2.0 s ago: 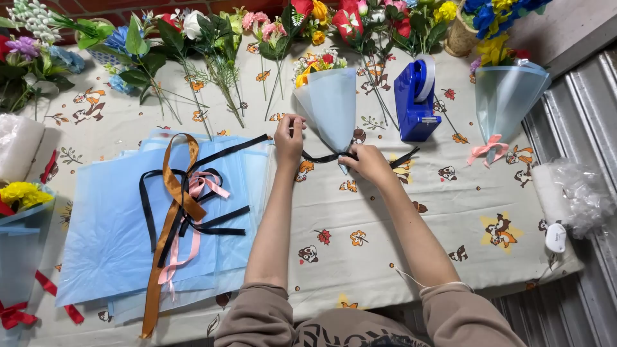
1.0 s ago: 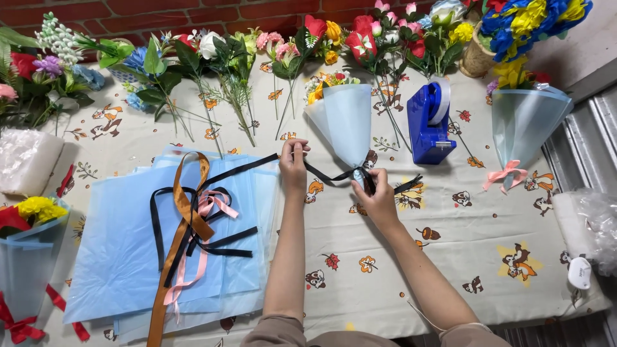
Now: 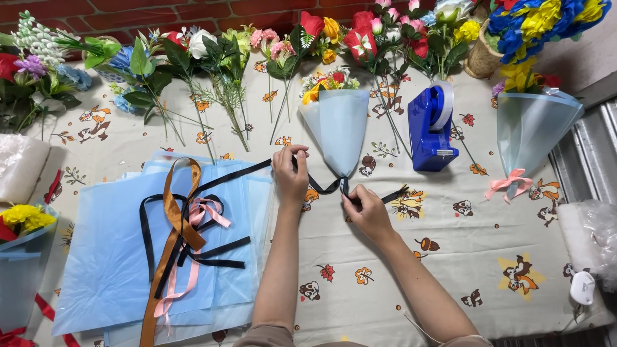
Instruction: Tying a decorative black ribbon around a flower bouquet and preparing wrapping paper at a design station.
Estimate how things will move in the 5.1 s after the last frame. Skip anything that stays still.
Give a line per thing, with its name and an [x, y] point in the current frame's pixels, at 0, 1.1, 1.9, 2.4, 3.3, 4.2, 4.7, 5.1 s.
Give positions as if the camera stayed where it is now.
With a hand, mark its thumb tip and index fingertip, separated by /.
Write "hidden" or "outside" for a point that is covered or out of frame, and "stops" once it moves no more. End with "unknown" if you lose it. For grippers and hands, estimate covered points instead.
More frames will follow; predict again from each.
black ribbon: [341, 182] [344, 181] [342, 190] [343, 191] [347, 181] [343, 180] [341, 182] [354, 192]
left hand: [300, 152]/[307, 152] [325, 198]/[318, 200] [313, 201]/[309, 209] [318, 198]/[317, 197] [337, 184]/[334, 183] [333, 181]/[332, 189] [330, 182]/[333, 194] [340, 183]/[343, 194]
right hand: [344, 199]/[351, 201] [376, 180]/[369, 179] [357, 205]/[348, 218] [387, 193]/[370, 204] [361, 183]/[356, 179] [338, 182]/[338, 182] [345, 179]/[341, 183] [348, 178]/[348, 182]

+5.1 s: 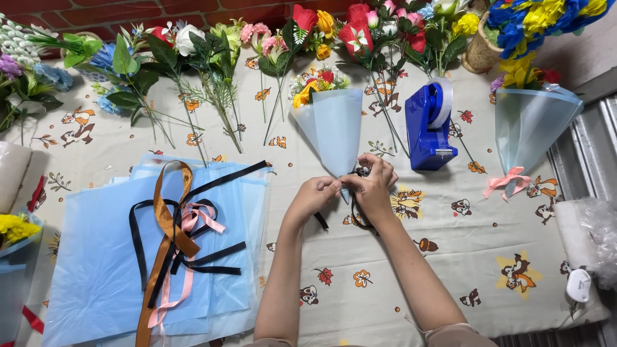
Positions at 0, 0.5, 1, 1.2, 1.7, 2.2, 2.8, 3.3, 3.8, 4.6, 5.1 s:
black ribbon: [351, 193] [351, 193] [352, 195] [352, 195] [351, 201] [351, 203] [352, 205] [355, 207] [358, 209] [357, 201] [352, 197]
left hand: [337, 184]/[340, 195] [338, 187]/[339, 197] [339, 192]/[338, 200] [340, 191]/[338, 200] [354, 223]/[353, 231] [366, 253]/[358, 255] [364, 251]/[343, 265] [327, 228]/[317, 248] [327, 228]/[318, 245] [352, 190]/[342, 188] [341, 183]/[339, 180]
right hand: [345, 178]/[345, 182] [346, 175]/[341, 181] [344, 179]/[341, 181] [343, 180]/[341, 181] [347, 176]/[340, 179] [347, 176]/[338, 178] [346, 179]/[338, 175] [376, 204]/[368, 205] [380, 234]/[378, 242] [351, 175]/[357, 171] [349, 176]/[353, 172]

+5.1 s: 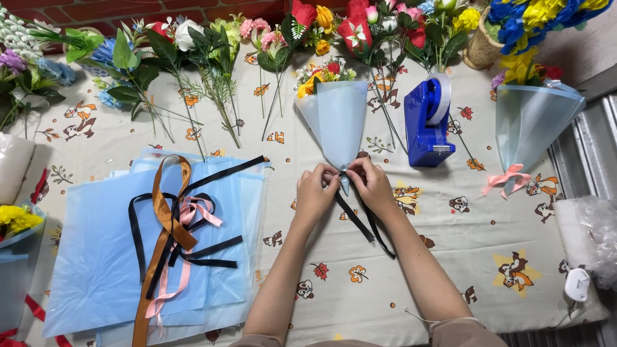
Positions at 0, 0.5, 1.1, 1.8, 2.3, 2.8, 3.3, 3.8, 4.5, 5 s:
black ribbon: [348, 193] [348, 189] [345, 183] [344, 184] [344, 185] [344, 176] [344, 176] [345, 178] [347, 182] [349, 185]
left hand: [338, 178]/[336, 176] [340, 178]/[336, 178] [338, 176]/[337, 177] [342, 180]/[339, 184] [342, 183]/[342, 180] [314, 158]/[320, 154] [318, 163]/[315, 152] [338, 174]/[334, 173] [339, 195]/[339, 193] [347, 186]/[347, 180]

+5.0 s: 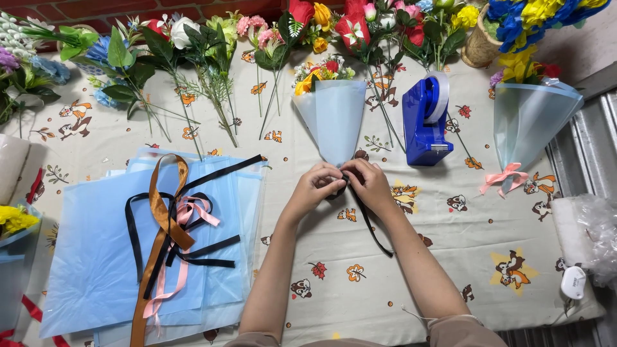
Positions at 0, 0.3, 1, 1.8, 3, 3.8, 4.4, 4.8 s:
black ribbon: [346, 183] [345, 179] [348, 172] [350, 172] [342, 177] [341, 174] [341, 171] [341, 168]
left hand: [344, 184]/[344, 179] [338, 168]/[342, 167] [333, 166]/[336, 165] [342, 171]/[343, 168] [336, 168]/[339, 167] [333, 167]/[338, 163] [336, 171]/[341, 165] [337, 171]/[340, 163]
right hand: [344, 171]/[341, 168] [346, 171]/[342, 168] [352, 164]/[357, 159] [356, 167]/[359, 156] [340, 174]/[341, 168] [345, 172]/[346, 168] [345, 172]/[344, 169] [346, 171]/[347, 162]

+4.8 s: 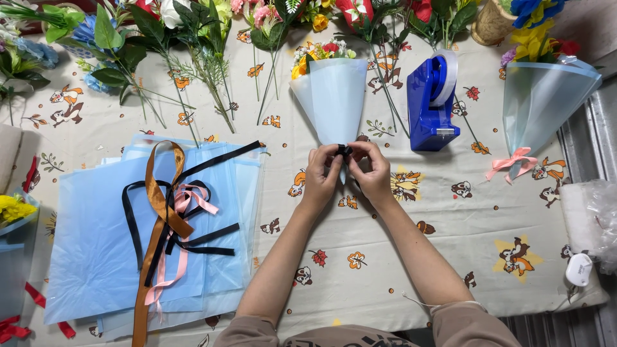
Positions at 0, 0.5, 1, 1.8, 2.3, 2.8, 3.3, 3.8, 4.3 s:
right hand: [349, 155]/[351, 147] [350, 152]/[351, 151] [349, 153]/[350, 152] [344, 159]/[342, 156] [346, 157]/[343, 154] [350, 153]/[349, 150] [345, 159]/[343, 155] [349, 154]/[351, 147] [346, 154]/[348, 152]

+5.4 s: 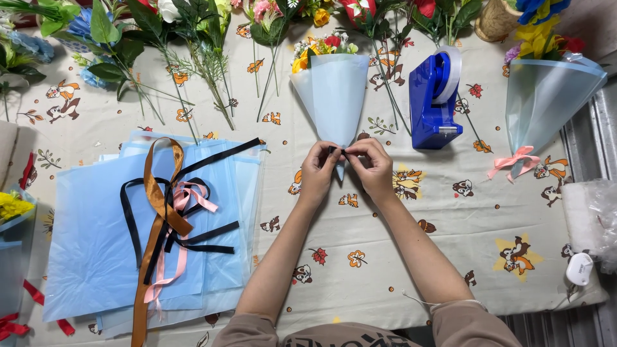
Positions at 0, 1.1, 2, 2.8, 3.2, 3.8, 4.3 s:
left hand: [340, 147]/[340, 148] [335, 144]/[334, 142] [344, 154]/[342, 152] [342, 152]/[340, 150] [345, 155]/[343, 152] stops

